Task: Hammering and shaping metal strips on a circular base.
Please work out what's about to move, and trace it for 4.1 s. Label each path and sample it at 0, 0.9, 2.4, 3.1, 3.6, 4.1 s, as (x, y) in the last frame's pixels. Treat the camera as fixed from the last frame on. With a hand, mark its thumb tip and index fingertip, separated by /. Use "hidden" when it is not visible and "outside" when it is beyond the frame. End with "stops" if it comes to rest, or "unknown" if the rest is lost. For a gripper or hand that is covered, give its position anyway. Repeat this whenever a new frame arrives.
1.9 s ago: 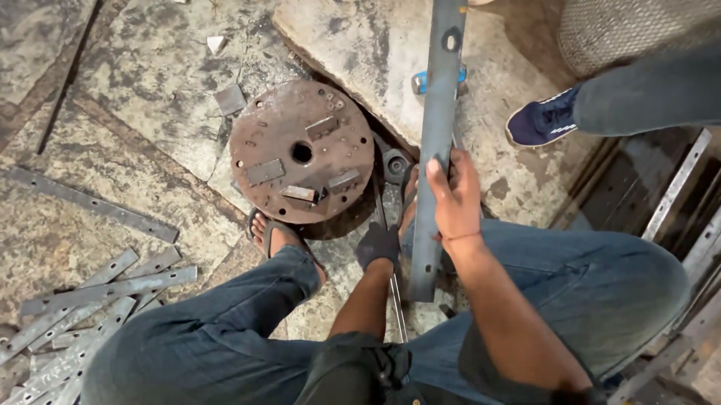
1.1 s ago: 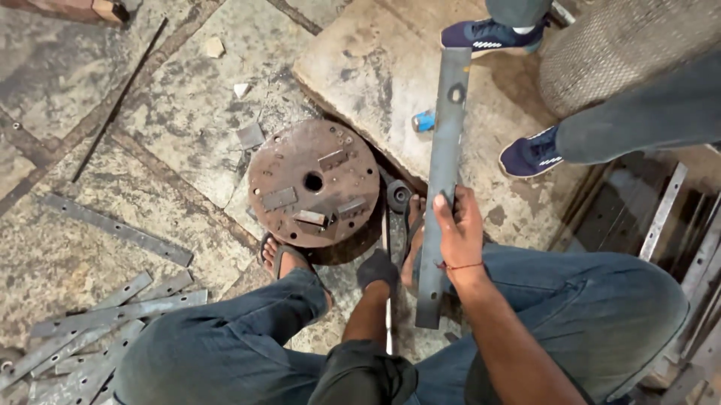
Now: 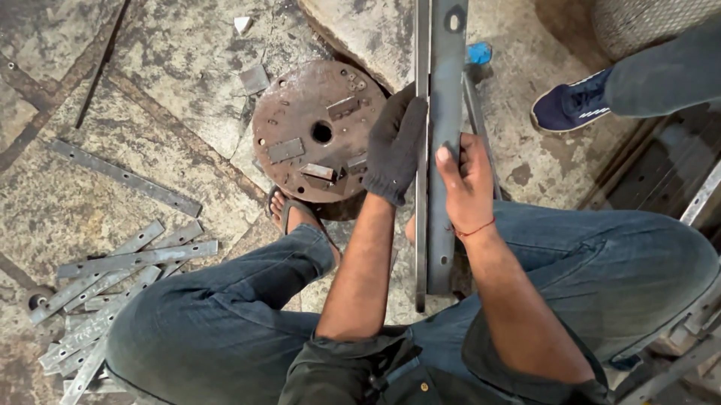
flat metal strip with holes: (446, 126) (441, 131) (435, 136) (438, 137) (427, 129) (428, 129)
long narrow steel straightedge bar: (422, 137) (419, 140) (416, 145) (413, 148) (406, 139) (410, 139)
left hand: (419, 105)/(420, 85) (416, 104)/(416, 87) (410, 108)/(411, 91) (405, 108)/(409, 93) (398, 103)/(396, 89) (403, 105)/(402, 92)

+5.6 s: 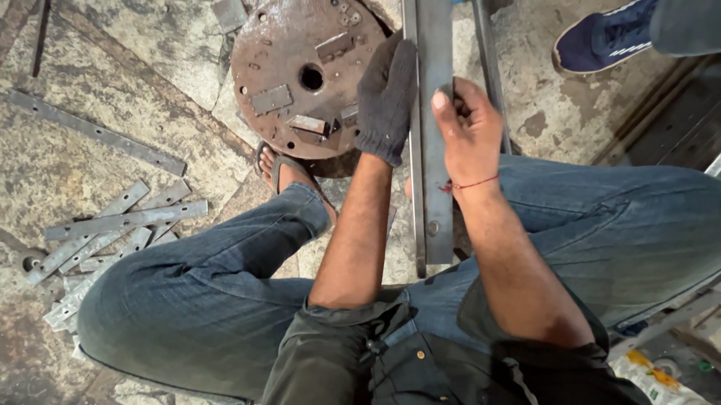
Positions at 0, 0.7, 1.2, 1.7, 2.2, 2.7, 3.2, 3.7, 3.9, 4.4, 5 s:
flat metal strip with holes: (436, 81) (448, 90) (414, 80) (370, 85) (357, 84) (357, 70) (348, 46) (356, 53) (345, 54) (355, 75) (357, 99)
long narrow steel straightedge bar: (415, 96) (401, 161) (402, 190) (388, 191) stops
blue-headed hammer with steel handle: (487, 45) (487, 45) (487, 45) (487, 45) (495, 32) (425, 87) (410, 104) (406, 97) (388, 117) (371, 98) (372, 95)
left hand: (407, 50)/(408, 31) (405, 158)/(395, 161) (396, 138)/(406, 152) (403, 178)/(397, 163) (388, 134)/(392, 147) (381, 117)/(388, 134) (382, 110)/(384, 129) (386, 111)/(389, 132) (396, 123)/(389, 141) (399, 154)/(403, 166) (415, 177)/(409, 183)
right hand: (435, 97)/(436, 85) (445, 100)/(454, 93) (414, 84)/(428, 71) (426, 70)/(445, 46) (502, 78)/(522, 71) (432, 167)/(446, 168) (424, 180)/(438, 165) (422, 167)/(436, 154) (419, 168)/(433, 171) (408, 150)/(430, 135) (398, 146)/(416, 148)

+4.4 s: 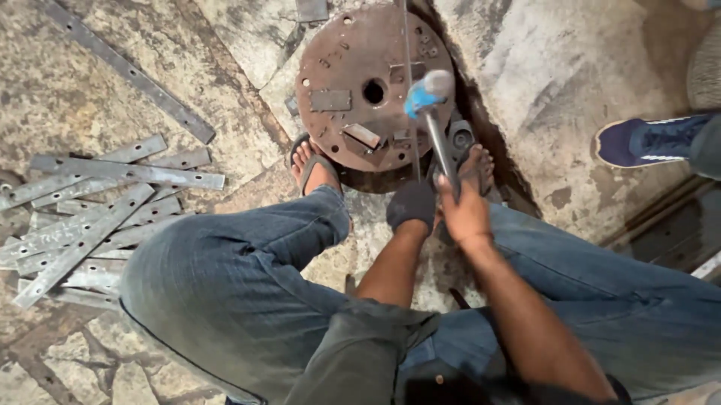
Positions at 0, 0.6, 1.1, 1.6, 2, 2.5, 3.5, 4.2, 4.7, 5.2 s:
flat metal strip with holes: (410, 101) (405, 123) (412, 84) (421, 60) (411, 88) (412, 122) (412, 64) (416, 55) (402, 83) (432, 100)
blue-headed hammer with steel handle: (435, 129) (437, 127) (434, 141) (443, 147) (488, 131) (497, 116) (474, 121) (454, 131) (503, 97) (527, 104)
left hand: (428, 185)/(424, 197) (437, 211)/(427, 213) (429, 176)/(420, 178) (426, 140)/(420, 153) (418, 172)/(415, 176) (446, 206)/(418, 213) (421, 157)/(416, 161) (419, 147)/(413, 154) (418, 150)/(404, 161) (462, 162)/(448, 169)
right hand: (447, 185)/(466, 178) (439, 179)/(449, 185) (440, 196)/(476, 175) (445, 202)/(459, 208) (467, 194)/(475, 181) (464, 185)/(469, 178) (456, 198)/(475, 183) (451, 194)/(461, 192) (492, 146)/(505, 154) (494, 127)/(502, 122)

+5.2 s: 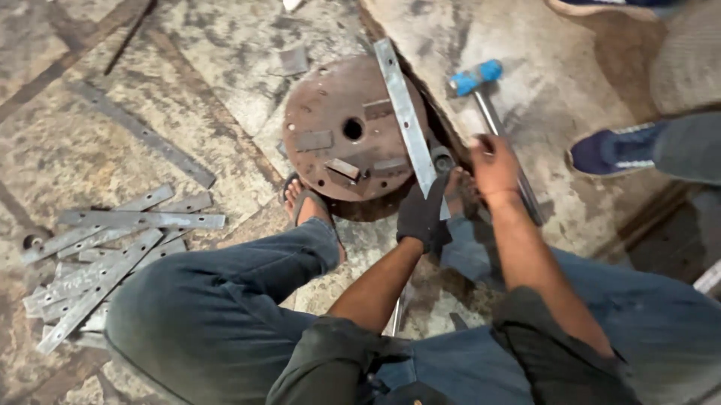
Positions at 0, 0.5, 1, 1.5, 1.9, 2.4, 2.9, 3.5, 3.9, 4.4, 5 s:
flat metal strip with holes: (408, 124) (539, 151) (540, 122) (522, 129) (518, 129) (507, 137) (501, 143) (502, 146) (498, 146) stops
long narrow steel straightedge bar: (406, 253) (406, 253) (417, 243) (477, 156) (524, 196) (528, 181) (530, 192) (527, 191) (521, 191) (521, 184) (517, 181)
left hand: (441, 178)/(434, 186) (429, 205)/(411, 203) (421, 222)/(409, 220) (456, 140)/(452, 129) (481, 88)/(491, 72) (486, 101)/(486, 83) (478, 97)/(483, 81) (478, 100)/(480, 86) (475, 102)/(477, 84) (472, 94)/(472, 79) (469, 96)/(471, 81)
right hand: (472, 142)/(481, 137) (550, 132)/(534, 133) (532, 160)/(512, 157) (512, 163)/(509, 165) (502, 164)/(499, 163) (495, 166)/(494, 169) (490, 165)/(488, 164) (492, 167)/(487, 156) (489, 167)/(484, 160) (487, 169)/(484, 148) (491, 165)/(501, 146)

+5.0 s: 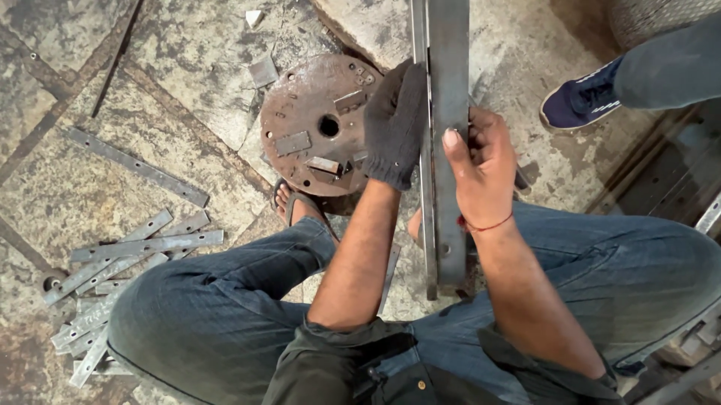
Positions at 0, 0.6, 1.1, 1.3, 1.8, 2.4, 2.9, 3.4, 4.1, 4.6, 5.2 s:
flat metal strip with holes: (451, 113) (454, 115) (455, 117) (454, 116) (454, 117) (464, 115) (457, 120) (459, 120) (457, 121) (456, 123) (445, 132)
long narrow steel straightedge bar: (426, 121) (429, 126) (430, 127) (429, 126) (430, 127) (418, 126) (433, 128) (435, 130) (434, 129) (428, 142) (400, 238)
left hand: (418, 72)/(421, 60) (424, 77)/(425, 63) (427, 79)/(429, 66) (427, 81)/(429, 67) (427, 78)/(429, 68) (410, 70)/(420, 57) (432, 81)/(433, 69) (432, 84)/(435, 71) (432, 85)/(435, 73) (428, 96)/(431, 87) (406, 227)/(398, 227)
right hand: (450, 134)/(459, 116) (454, 134)/(464, 113) (456, 134)/(465, 114) (456, 133)/(464, 113) (455, 133)/(461, 112) (475, 123)/(466, 109) (455, 133)/(465, 118) (457, 130)/(464, 115) (456, 130)/(462, 114) (454, 134)/(462, 121) (442, 143)/(452, 134)

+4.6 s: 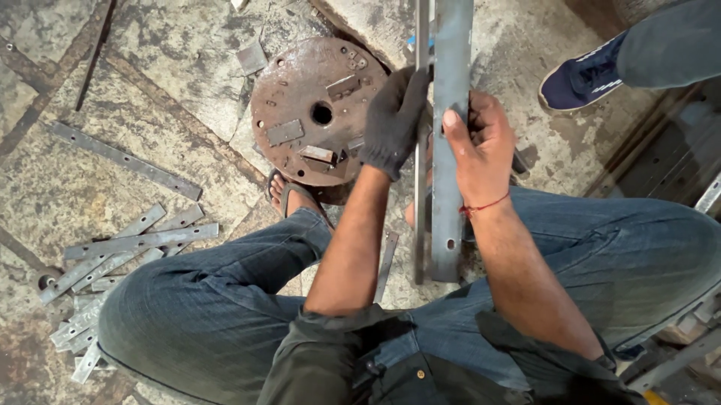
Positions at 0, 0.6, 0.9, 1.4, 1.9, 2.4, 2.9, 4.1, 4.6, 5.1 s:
flat metal strip with holes: (451, 104) (439, 113) (401, 130) (383, 150) (384, 148) (384, 135) (392, 155) (377, 125) (386, 166) (382, 153)
long narrow steel straightedge bar: (421, 124) (396, 222) (400, 228) (413, 215) stops
blue-headed hammer with steel handle: (462, 83) (462, 83) (462, 83) (462, 83) (460, 81) (399, 80) (378, 86) (357, 127) (350, 133) (372, 104)
left hand: (420, 75)/(424, 65) (402, 211)/(394, 211) (401, 203)/(393, 208) (407, 207)/(407, 209) (409, 220)/(405, 202) (407, 191)/(400, 191) (414, 205)/(409, 213) (406, 175)/(403, 183) (410, 214)/(407, 219) (410, 209)/(404, 210)
right hand: (449, 115)/(457, 101) (436, 125)/(447, 115) (402, 151)/(413, 138) (383, 160)/(392, 149) (481, 117)/(497, 106) (415, 151)/(421, 153) (404, 170)/(411, 175) (402, 174)/(430, 154) (394, 178)/(420, 157) (400, 162)/(417, 148)

